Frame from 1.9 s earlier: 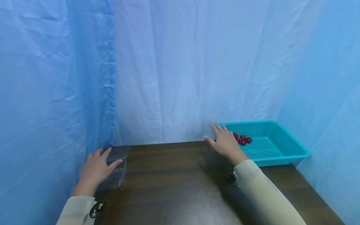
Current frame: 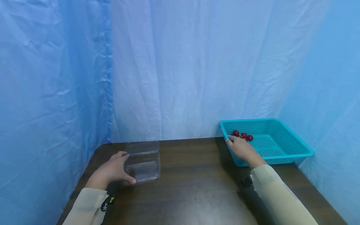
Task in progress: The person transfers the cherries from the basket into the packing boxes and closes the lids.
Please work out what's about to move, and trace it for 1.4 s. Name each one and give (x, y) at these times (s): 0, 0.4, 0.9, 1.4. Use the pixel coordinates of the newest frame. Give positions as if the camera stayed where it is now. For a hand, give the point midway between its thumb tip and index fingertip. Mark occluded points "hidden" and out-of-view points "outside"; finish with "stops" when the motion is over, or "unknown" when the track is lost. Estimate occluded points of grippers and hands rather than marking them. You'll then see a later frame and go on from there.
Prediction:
clear plastic clamshell box: (142, 162) (153, 162) (158, 164) (165, 162)
left hand: (131, 167) (143, 166) (148, 167) (154, 165)

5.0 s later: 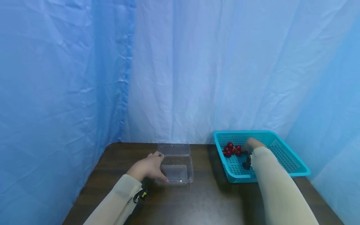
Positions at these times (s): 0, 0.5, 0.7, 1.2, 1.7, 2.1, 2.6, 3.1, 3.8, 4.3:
clear plastic clamshell box: (175, 165) (175, 165) (175, 165) (176, 165) (175, 165) (173, 162) (173, 158) (173, 157) (175, 165) (175, 165)
red cherry: (245, 151) (242, 145) (236, 138) (204, 134) (180, 153) (171, 167) (168, 172) (165, 173) stops
right hand: (241, 151) (239, 144) (235, 138) (202, 134) (178, 155) (171, 167) (166, 173) (163, 175) (187, 145) (216, 134)

